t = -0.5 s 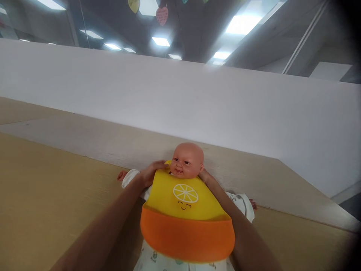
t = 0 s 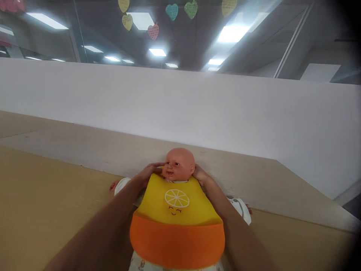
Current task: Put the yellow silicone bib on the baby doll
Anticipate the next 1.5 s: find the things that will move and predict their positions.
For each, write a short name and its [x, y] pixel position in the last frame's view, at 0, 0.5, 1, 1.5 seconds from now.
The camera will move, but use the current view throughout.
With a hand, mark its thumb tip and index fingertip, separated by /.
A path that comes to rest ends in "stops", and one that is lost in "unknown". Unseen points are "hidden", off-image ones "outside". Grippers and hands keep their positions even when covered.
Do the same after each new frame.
yellow silicone bib with orange pocket: [177, 218] [176, 213] [178, 210] [177, 206]
baby doll in white pajamas: [176, 269] [175, 263] [178, 260] [176, 255]
left hand: [165, 172]/[168, 165] [166, 174]/[169, 169] [164, 173]/[165, 173] [155, 172]/[153, 177]

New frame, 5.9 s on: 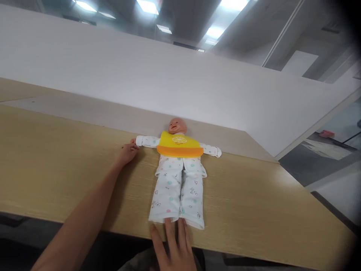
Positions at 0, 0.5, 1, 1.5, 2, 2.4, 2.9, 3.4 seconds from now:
right hand: [154, 255]/[151, 227] [157, 250]/[147, 233] [151, 248]/[149, 225] [152, 240]/[147, 221] [134, 247]/[145, 217] [134, 246]/[148, 216] [148, 251]/[152, 226] [185, 253]/[177, 230]

